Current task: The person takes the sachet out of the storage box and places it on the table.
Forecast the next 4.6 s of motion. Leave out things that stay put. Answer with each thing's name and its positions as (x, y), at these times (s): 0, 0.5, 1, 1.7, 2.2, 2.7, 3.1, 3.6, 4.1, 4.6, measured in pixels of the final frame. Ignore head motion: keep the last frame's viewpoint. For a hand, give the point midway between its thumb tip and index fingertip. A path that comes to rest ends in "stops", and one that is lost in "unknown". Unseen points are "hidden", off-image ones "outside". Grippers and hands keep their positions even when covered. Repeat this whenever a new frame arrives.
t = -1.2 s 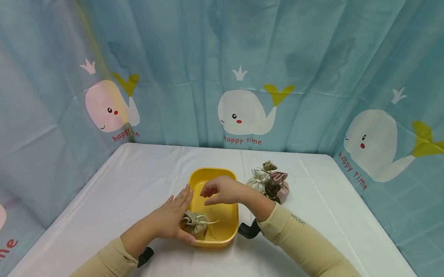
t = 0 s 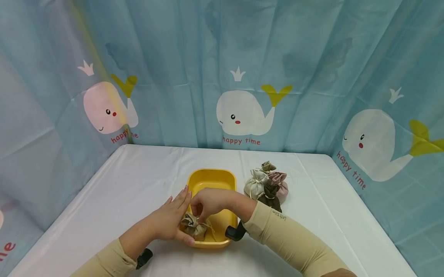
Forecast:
beige drawstring sachet: (194, 228) (194, 227) (198, 227) (200, 228) (209, 216) (218, 193) (239, 182) (274, 184) (296, 191) (291, 202)
right hand: (192, 222) (189, 224) (191, 222) (194, 216) (202, 201) (216, 179) (240, 168) (277, 168) (298, 176) (290, 187)

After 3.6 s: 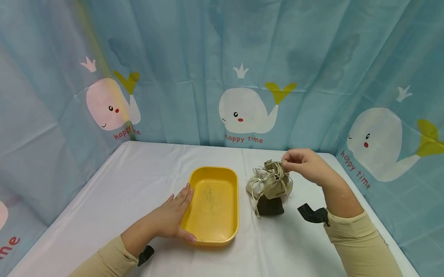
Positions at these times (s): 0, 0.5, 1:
beige drawstring sachet: (277, 183) (299, 191) (293, 201)
right hand: (280, 167) (301, 175) (292, 186)

